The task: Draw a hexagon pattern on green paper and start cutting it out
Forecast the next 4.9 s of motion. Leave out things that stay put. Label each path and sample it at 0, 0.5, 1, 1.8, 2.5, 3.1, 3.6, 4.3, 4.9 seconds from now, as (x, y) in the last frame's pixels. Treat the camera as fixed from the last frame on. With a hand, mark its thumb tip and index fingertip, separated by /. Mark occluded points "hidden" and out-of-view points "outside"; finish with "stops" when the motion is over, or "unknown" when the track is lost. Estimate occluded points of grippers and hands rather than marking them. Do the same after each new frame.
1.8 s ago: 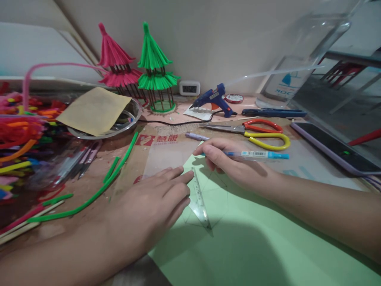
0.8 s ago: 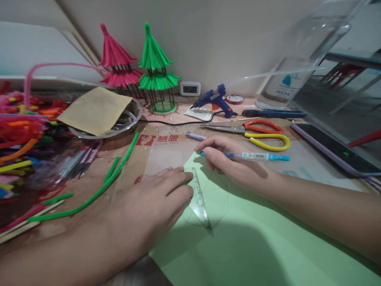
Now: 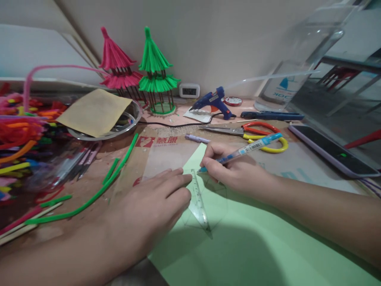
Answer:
blue gel pen: (240, 153) (237, 155) (235, 156) (234, 157) stops
clear triangle ruler: (193, 197) (193, 198) (193, 198) (193, 197) (192, 198) (192, 198) (192, 198) (191, 209) (193, 210)
left hand: (175, 199)/(182, 207) (173, 198)/(183, 206) (171, 200)/(180, 207) (171, 199)/(178, 208) (180, 210)/(188, 203) (171, 202)/(178, 210) (171, 201)/(179, 209) (162, 213)/(180, 218) (164, 216)/(180, 220)

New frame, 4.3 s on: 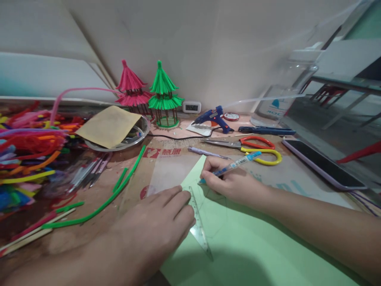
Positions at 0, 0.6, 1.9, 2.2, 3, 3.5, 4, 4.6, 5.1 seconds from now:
blue gel pen: (231, 167) (231, 168) (245, 150) (230, 170) (235, 158) (257, 179) (355, 221) (316, 231) (241, 158)
clear triangle ruler: (195, 217) (196, 219) (194, 214) (196, 216) (192, 203) (201, 221) (197, 203) (196, 217) (200, 198)
light green paper sheet: (244, 242) (244, 242) (244, 242) (238, 223) (238, 259) (233, 270) outside outside (224, 253)
left hand: (167, 220)/(184, 226) (169, 224)/(184, 228) (171, 218)/(180, 225) (173, 217)/(183, 222) (195, 222)/(188, 211) (199, 238)/(189, 227) (193, 205)/(184, 197) (190, 207)/(187, 198) (194, 214)/(200, 209)
right hand: (203, 176)/(207, 180) (203, 176)/(209, 181) (216, 145)/(211, 151) (207, 168)/(203, 159) (218, 160)/(220, 153) (229, 179)/(232, 169) (249, 181)/(233, 184) (264, 201)/(226, 217) (211, 149)/(207, 159)

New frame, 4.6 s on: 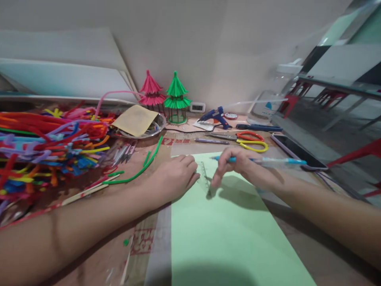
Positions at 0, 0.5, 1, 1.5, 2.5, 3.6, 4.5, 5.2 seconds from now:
blue gel pen: (259, 160) (234, 142) (235, 141) (236, 144) stops
clear triangle ruler: (202, 176) (204, 169) stops
light green paper sheet: (229, 225) (218, 203) (219, 196) stops
left hand: (197, 177)/(194, 172) (200, 177)/(204, 177) (202, 168)/(206, 171) (200, 170)/(201, 177) (198, 171)/(202, 174) stops
right hand: (237, 148)/(220, 167) (213, 136)/(209, 144) (216, 133)/(210, 143) (213, 136)/(208, 145) (212, 137)/(208, 146) stops

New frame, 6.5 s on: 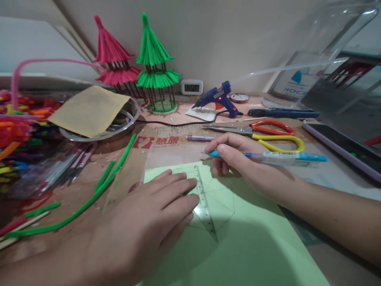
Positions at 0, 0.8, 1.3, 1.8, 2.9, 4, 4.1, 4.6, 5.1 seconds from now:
blue gel pen: (263, 156) (267, 158) (267, 157) (267, 157) (267, 157) (266, 157) (266, 157) (265, 160) (246, 148)
left hand: (186, 205)/(199, 205) (179, 214)/(200, 205) (182, 213)/(199, 200) unknown
right hand: (213, 144)/(208, 151) (212, 145)/(207, 154) (212, 146)/(208, 155) (213, 146)/(208, 155) (213, 147)/(208, 155) (211, 147)/(207, 155) (211, 147)/(207, 155) (212, 153)/(207, 151) (206, 163)/(212, 166)

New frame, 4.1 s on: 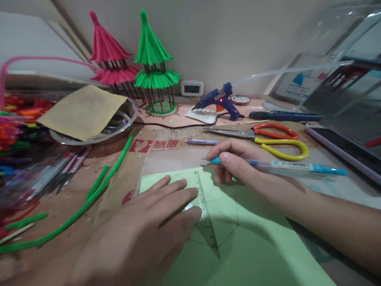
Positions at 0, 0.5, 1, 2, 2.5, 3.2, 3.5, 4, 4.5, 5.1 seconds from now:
blue gel pen: (273, 165) (272, 168) (251, 155) (248, 158) (248, 158) (247, 158) (252, 158) (253, 159) (251, 159) (247, 159)
left hand: (183, 222)/(202, 218) (176, 222)/(197, 221) (181, 217)/(200, 220) (177, 218)/(197, 219) (182, 219)/(197, 218) (177, 222)/(196, 221) (176, 224)/(200, 218) (178, 219)/(198, 215) (182, 223)/(193, 216) (176, 224)/(195, 223)
right hand: (214, 153)/(209, 160) (214, 159)/(208, 157) (207, 169)/(214, 173) (205, 170)/(213, 175) (206, 169)/(213, 174) stops

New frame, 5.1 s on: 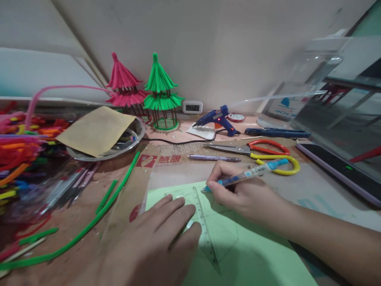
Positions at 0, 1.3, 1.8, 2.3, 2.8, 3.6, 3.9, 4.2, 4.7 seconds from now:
blue gel pen: (245, 175) (233, 162) (235, 162) (237, 167) (240, 173) (238, 174) (247, 180) (230, 197) (238, 198)
clear triangle ruler: (195, 218) (186, 212) (186, 212) (186, 212) (196, 220) (196, 221) (198, 226) (201, 234) (207, 238)
light green paper sheet: (227, 251) (227, 251) (227, 251) (227, 251) (227, 251) (227, 251) (227, 251) (224, 275) (216, 279)
right hand: (210, 185)/(215, 190) (208, 165)/(211, 171) (209, 166)/(211, 172) (211, 170)/(205, 167) (211, 182)/(214, 182) (210, 184)/(215, 188) (214, 171)/(209, 171) (211, 217)/(210, 184) (217, 198)/(217, 186)

